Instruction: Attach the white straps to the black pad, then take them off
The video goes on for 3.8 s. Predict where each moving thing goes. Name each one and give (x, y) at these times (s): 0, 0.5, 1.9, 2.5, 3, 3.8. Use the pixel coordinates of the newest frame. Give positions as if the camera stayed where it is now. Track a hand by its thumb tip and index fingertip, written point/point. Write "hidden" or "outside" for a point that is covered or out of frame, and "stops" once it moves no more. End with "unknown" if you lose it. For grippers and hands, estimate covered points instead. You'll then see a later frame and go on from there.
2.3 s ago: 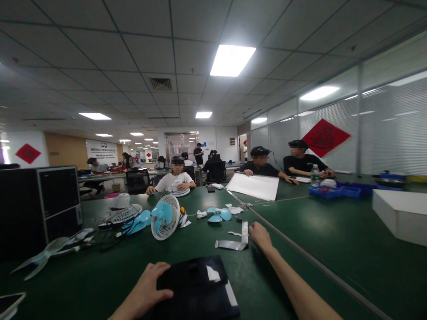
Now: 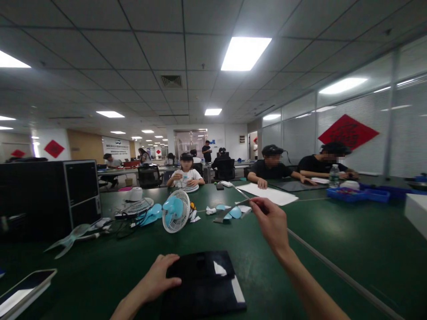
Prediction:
silvery-white E-shaped strap: (236, 205) (204, 246) (199, 283) (198, 288) stops
left hand: (179, 281)/(180, 258) (167, 242)/(175, 244) (183, 280)/(174, 288) (183, 288)/(172, 294) (176, 292)/(169, 295) (187, 290)/(197, 299)
right hand: (251, 201)/(249, 201) (206, 238)/(204, 241) (231, 273)/(230, 275) (229, 278)/(226, 280) (231, 281)/(227, 279) (207, 307)/(195, 304)

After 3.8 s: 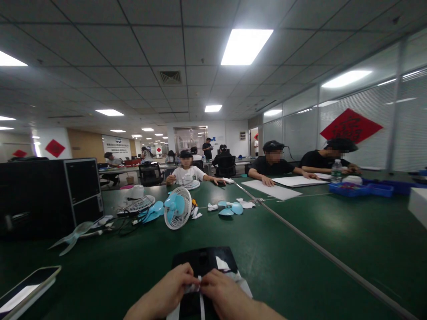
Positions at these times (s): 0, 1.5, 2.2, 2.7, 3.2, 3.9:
left hand: (190, 285)/(200, 294) (179, 290)/(186, 289) (178, 291)/(172, 282) (178, 291)/(171, 283) (177, 292)/(171, 282) (175, 284)/(172, 280)
right hand: (210, 302)/(198, 299) (235, 279)/(227, 284) (237, 283)/(232, 269) (235, 280)/(231, 268) (237, 280)/(232, 266) (204, 307)/(198, 298)

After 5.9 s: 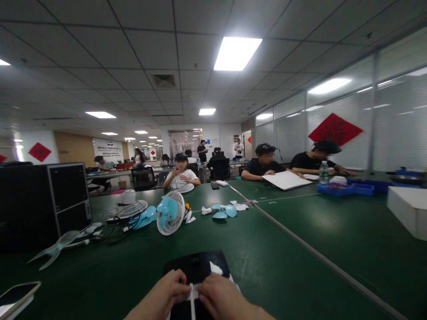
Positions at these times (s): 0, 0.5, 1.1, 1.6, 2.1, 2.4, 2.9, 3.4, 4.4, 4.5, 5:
glossy black pad: (199, 284) (199, 284) (199, 284) (199, 283) (202, 271) (257, 245) (301, 251) (307, 255) stops
silvery-white E-shaped strap: (193, 291) (193, 291) (193, 290) (193, 291) (201, 264) (244, 234) (285, 241) (288, 244) (282, 238) (275, 230) (247, 235)
left hand: (189, 293)/(194, 302) (169, 300)/(178, 298) (145, 266)/(146, 271) (133, 270)/(133, 275) (135, 269)/(134, 272) (136, 269)/(134, 264) stops
right hand: (202, 299)/(199, 300) (223, 284)/(216, 289) (215, 271)/(208, 265) (196, 265)/(194, 259) (212, 243)/(212, 241) (260, 228)/(260, 230) (309, 239)/(309, 243) (305, 237)/(312, 247) (297, 246)/(293, 248) (291, 240)/(288, 242) (270, 248)/(262, 250)

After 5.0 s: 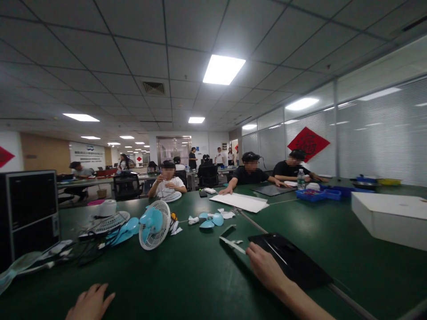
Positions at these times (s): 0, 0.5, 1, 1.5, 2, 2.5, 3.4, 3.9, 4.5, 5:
glossy black pad: (286, 260) (284, 259) (285, 260) (251, 241) (185, 293) (173, 306) (175, 302) stops
silvery-white E-shaped strap: (232, 244) (231, 250) (231, 250) (231, 250) (231, 250) (231, 250) (231, 250) (232, 250) (246, 220) (222, 221)
left hand: (110, 295)/(106, 286) (110, 295)/(105, 287) (110, 296)/(105, 287) (105, 293)/(106, 286) (137, 281)/(138, 271) (152, 312)/(153, 277) (150, 312)/(150, 277) (150, 308)/(150, 275) stops
right hand: (253, 255)/(246, 258) (275, 241)/(277, 239) (288, 242)/(290, 247) (257, 224)/(256, 224) (185, 267)/(182, 264) (176, 281)/(172, 274) (244, 268)/(245, 257) (249, 264)/(244, 264) (261, 234)/(261, 236) (244, 230)/(242, 230)

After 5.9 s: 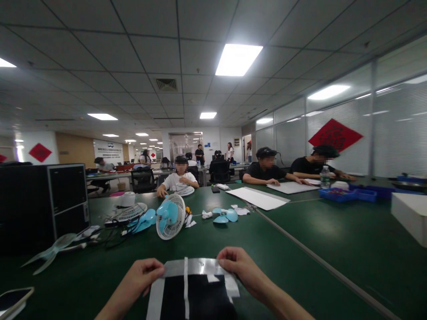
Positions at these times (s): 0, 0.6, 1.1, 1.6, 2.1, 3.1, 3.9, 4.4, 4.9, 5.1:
silvery-white E-shaped strap: (187, 266) (188, 299) (187, 302) (187, 302) (186, 300) (184, 302) (187, 301) stops
left hand: (167, 264)/(166, 275) (169, 305)/(160, 310) (168, 307)/(158, 311) (167, 307)/(157, 310) (160, 309)/(158, 305) (170, 306)/(186, 312) (182, 303)/(183, 316) stops
right hand: (219, 263)/(217, 263) (223, 289)/(220, 287) (223, 290)/(218, 289) (224, 290)/(217, 289) (224, 290)/(217, 289) outside/(180, 315) outside outside outside outside

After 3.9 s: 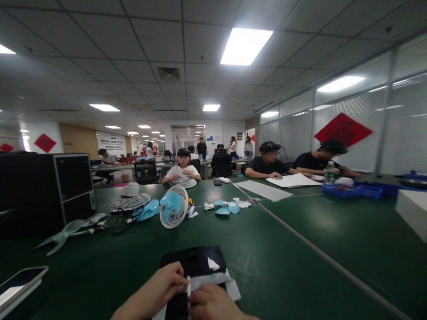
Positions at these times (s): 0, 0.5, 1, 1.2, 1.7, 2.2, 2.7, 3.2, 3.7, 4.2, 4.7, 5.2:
left hand: (185, 286)/(187, 297) (188, 286)/(187, 297) (187, 287)/(186, 298) (186, 286)/(185, 297) (185, 287)/(187, 297) (169, 292)/(177, 294) (165, 293)/(164, 290) (161, 295)/(162, 289) (159, 298)/(169, 284) (162, 283)/(163, 282) (143, 260)/(143, 265) (144, 261)/(143, 265)
right hand: outside/(191, 315) (187, 314)/(191, 311) (184, 319)/(188, 302) (185, 317)/(188, 302) (200, 288)/(197, 295) (220, 285)/(211, 291) (223, 284)/(218, 281) (223, 285)/(218, 277) (226, 285)/(218, 277) (227, 263)/(223, 264) (197, 262)/(192, 252) (197, 255)/(195, 250)

